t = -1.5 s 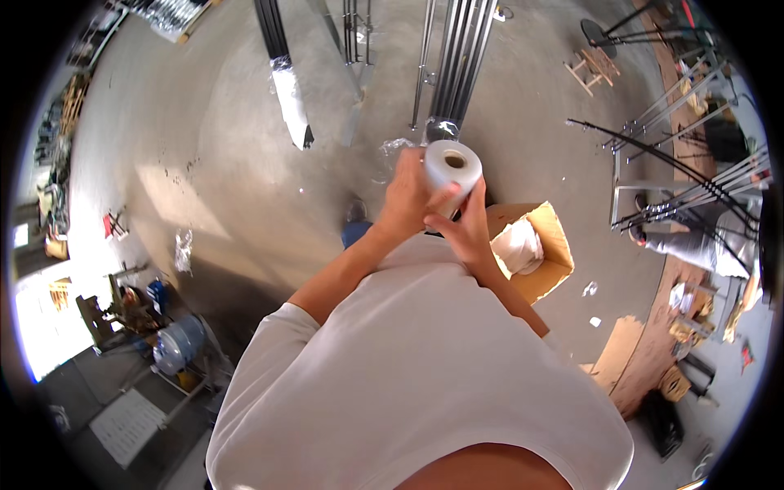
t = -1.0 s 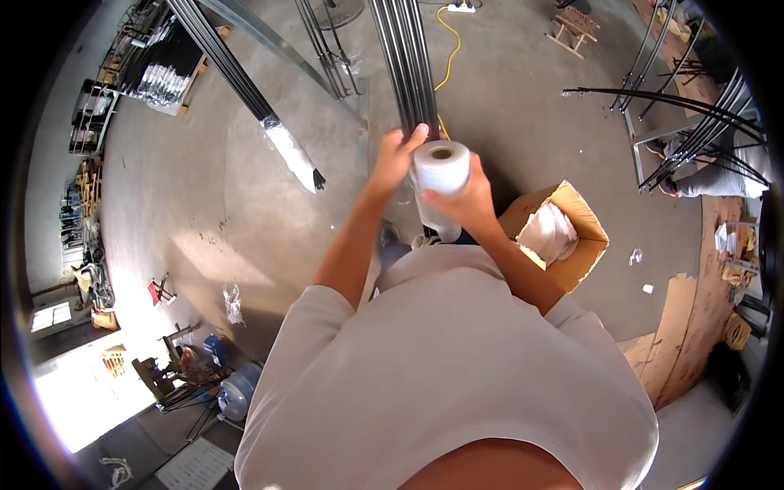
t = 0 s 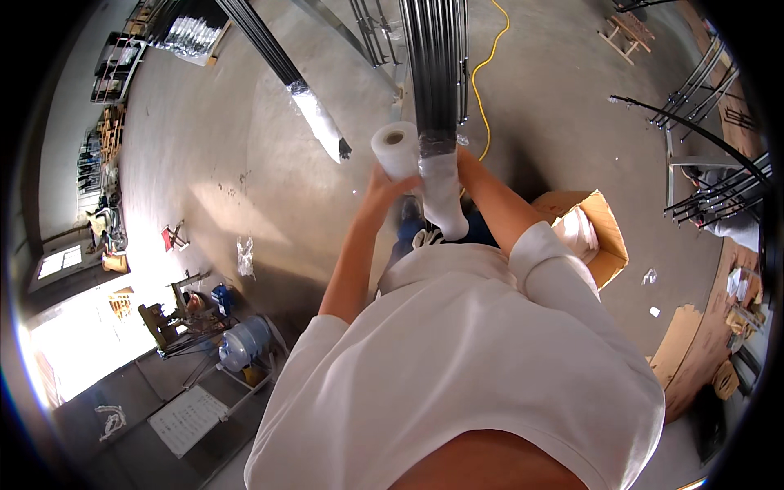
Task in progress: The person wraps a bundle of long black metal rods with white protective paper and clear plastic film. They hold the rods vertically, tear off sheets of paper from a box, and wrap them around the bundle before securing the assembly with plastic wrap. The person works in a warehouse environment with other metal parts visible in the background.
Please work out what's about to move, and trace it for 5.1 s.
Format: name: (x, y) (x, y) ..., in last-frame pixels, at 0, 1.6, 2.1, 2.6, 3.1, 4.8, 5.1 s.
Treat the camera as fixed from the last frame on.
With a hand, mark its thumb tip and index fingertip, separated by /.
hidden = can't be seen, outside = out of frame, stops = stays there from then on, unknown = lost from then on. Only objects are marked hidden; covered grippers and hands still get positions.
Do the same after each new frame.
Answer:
roll of clear plastic film: (396, 151) (499, 214) (398, 180) (449, 159) (385, 147) (381, 161) (405, 179)
black rod bundle with white wrapped end: (434, 73) (409, 57) (416, 8) outside outside outside outside
left hand: (418, 179)/(409, 155) (466, 267)/(506, 222) (396, 224)/(410, 165) (441, 189)/(450, 135) (382, 169)/(394, 141) (366, 201)/(386, 174) (396, 216)/(428, 170)
right hand: (421, 144)/(407, 142) (404, 155)/(394, 147) (412, 111)/(395, 105) outside (313, 11)/(309, 5) unknown

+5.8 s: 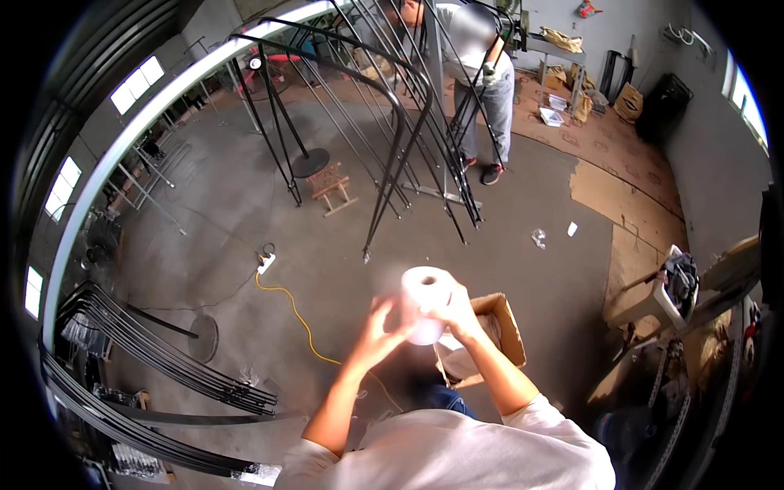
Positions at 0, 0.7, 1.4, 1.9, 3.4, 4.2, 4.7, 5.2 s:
roll of clear plastic film: (425, 303) (431, 156) (266, 266) (180, 297) (420, 96) (375, 127) (313, 209) (244, 274)
bunch of bent black metal rods: (404, 135) (391, 102) (205, 185) (144, 252) (167, 280) (167, 280) (167, 280) (221, 347)
bundle of long black metal rods: hidden hidden (326, 113) (326, 113) (391, 71) (342, 90) (250, 178) (260, 335)
left hand: (413, 327)/(404, 297) (395, 78)/(407, 66) (131, 87)/(131, 92) (129, 233)/(140, 229) (395, 50)/(393, 49) (337, 58)/(343, 61) (237, 133)/(245, 131) (160, 288)/(154, 291)
right hand: (423, 311)/(423, 276) (455, 153)/(406, 127) (295, 258)/(241, 260) (179, 295)/(164, 288) (428, 84)/(413, 76) (398, 106)/(354, 120) (325, 179)/(282, 201) (249, 232)/(212, 263)

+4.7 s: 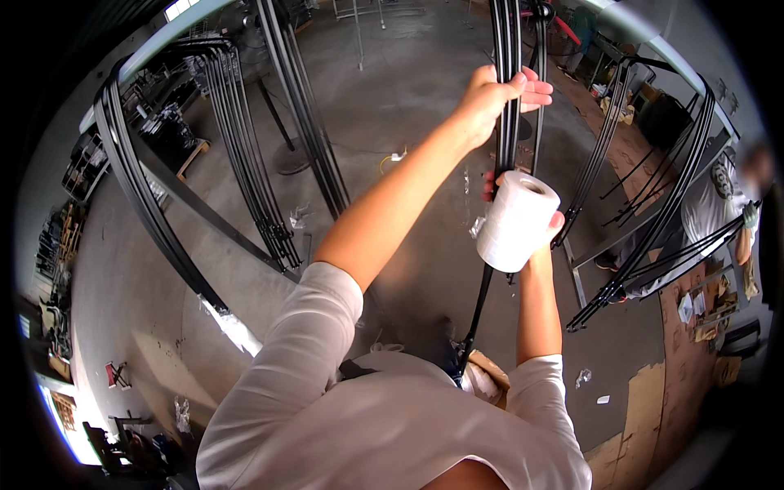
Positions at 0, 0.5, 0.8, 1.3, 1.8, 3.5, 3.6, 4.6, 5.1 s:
roll of clear plastic film: (517, 220) (395, 200) (328, 209) (299, 211) (293, 230) (350, 277) (354, 285) (354, 290) (352, 301)
bunch of bent black metal rods: (306, 116) (300, 227) (296, 256) (274, 274) (250, 157) (325, 305) (332, 309) (342, 303) (341, 303)
bundle of long black metal rods: (506, 135) (354, 286) (299, 305) (264, 301) (200, 167) (315, 332) (321, 336) (340, 343) (343, 349)
left hand: (526, 71)/(532, 77) (293, 122)/(285, 114) (275, 155)/(302, 150) (257, 174)/(285, 158) (265, 175)/(286, 160) (341, 315)/(341, 308) (346, 320)/(344, 314) (361, 350)/(362, 342) (364, 350)/(361, 347)
right hand: (558, 215)/(497, 174) (446, 178)/(374, 155) (368, 186)/(319, 161) (319, 202)/(311, 180) (312, 220)/(287, 188) (345, 280)/(341, 252) (344, 277)/(340, 252) (353, 274)/(345, 259) (367, 292)/(348, 268)

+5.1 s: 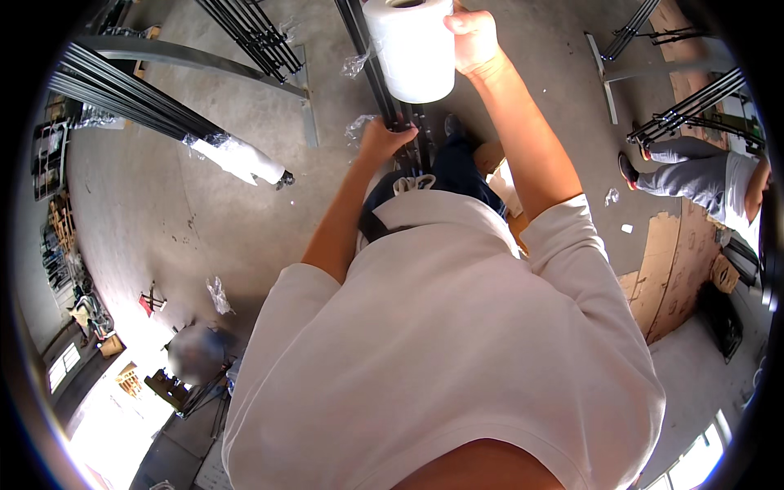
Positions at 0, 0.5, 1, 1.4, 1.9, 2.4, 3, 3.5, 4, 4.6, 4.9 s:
roll of clear plastic film: (412, 47) (400, 47) (397, 47) (463, 93) (458, 167) (453, 165) (449, 149) (437, 109) (457, 121) (448, 120) (447, 118)
bunch of bent black metal rods: (374, 76) (358, 77) (350, 45) (349, 32) (361, 49) (365, 57) (366, 61) (359, 50) (369, 47) (388, 56) (371, 55)
bundle of long black metal rods: (410, 110) (387, 105) (378, 51) (376, 22) (391, 39) (395, 53) (393, 60) (371, 43) (366, 36) (378, 43) (369, 43)
left hand: (412, 131)/(406, 128) (400, 136)/(388, 133) (404, 139)/(393, 128) (409, 132)/(413, 119) (406, 138)/(423, 122) (416, 136)/(423, 125) (408, 143)/(405, 130) (397, 138)/(402, 134) (404, 148)/(411, 143) (417, 144)/(419, 135) (402, 144)/(404, 125)
right hand: (438, 28)/(398, 8) (431, 26)/(384, 8) (431, 29)/(379, 11) (493, 86)/(438, 54) (468, 167)/(434, 134) (461, 163)/(432, 137) (458, 149)/(435, 114) (459, 89)/(417, 86) (479, 91)/(428, 96) (482, 98)/(427, 94) (478, 96)/(422, 90)

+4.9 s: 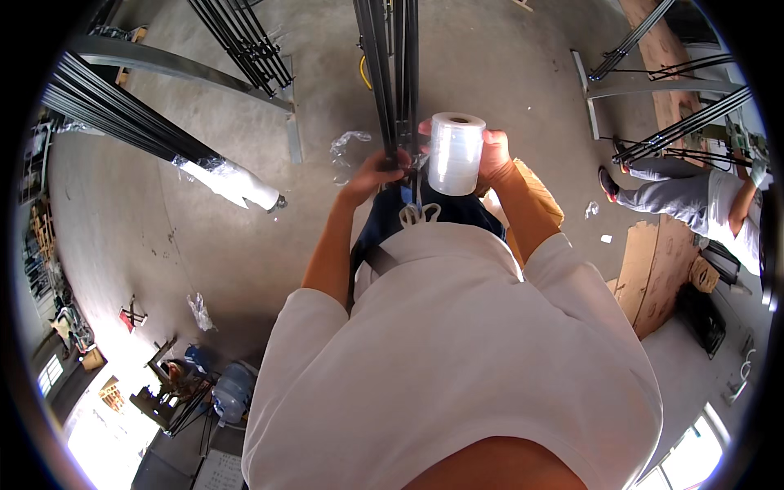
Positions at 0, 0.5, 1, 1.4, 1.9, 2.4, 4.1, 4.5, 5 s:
roll of clear plastic film: (456, 153) (427, 132) (460, 89) hidden hidden hidden hidden hidden hidden
bunch of bent black metal rods: (380, 80) (362, 34) hidden hidden hidden hidden hidden hidden hidden
bundle of long black metal rods: (399, 80) (384, 32) hidden hidden hidden hidden hidden hidden hidden
white protective paper sheet: hidden hidden hidden hidden hidden hidden (493, 208) (480, 204) (521, 211)
left hand: (404, 174)/(405, 153) (389, 125)/(377, 90) (464, 139)/(411, 44) unknown
right hand: (490, 134)/(430, 121) (454, 115)/(417, 104) (493, 99)/(440, 37) unknown

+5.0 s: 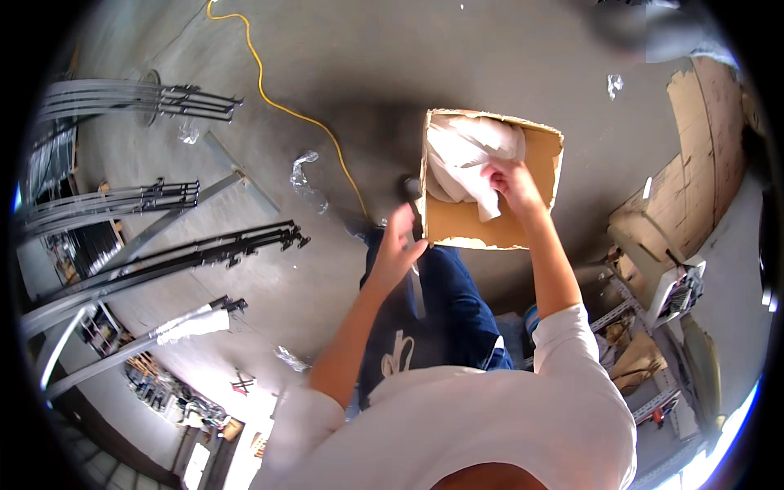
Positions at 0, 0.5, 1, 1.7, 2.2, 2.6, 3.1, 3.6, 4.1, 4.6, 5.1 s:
bundle of long black metal rods: (159, 267) (159, 267) (159, 267) (168, 211) (172, 215) (174, 206) (170, 207) (181, 218) (181, 217) (182, 222) (179, 232)
white protective paper sheet: (475, 178) (475, 241) (306, 349) (302, 265) (311, 265) (326, 255) (320, 246) (318, 262) (303, 269) (300, 276) (296, 283)
left hand: (425, 241)/(412, 212) (416, 276)/(415, 257) (292, 333)/(291, 325) (231, 236)/(223, 237) (227, 234)/(222, 238) (230, 236)/(221, 220) (241, 233)/(243, 215) (258, 280)/(251, 239) (263, 267)/(263, 250) (265, 265)/(266, 257) (265, 271)/(265, 256)
right hand: (488, 158)/(482, 174) (642, 216)/(622, 230) (289, 344)/(275, 328) (282, 259)/(287, 249) (294, 260)/(300, 249) (303, 242)/(309, 231) (292, 227)/(302, 215) (295, 241)/(298, 233) (285, 249)/(287, 243) (285, 251)/(286, 250) (280, 262)/(275, 256)

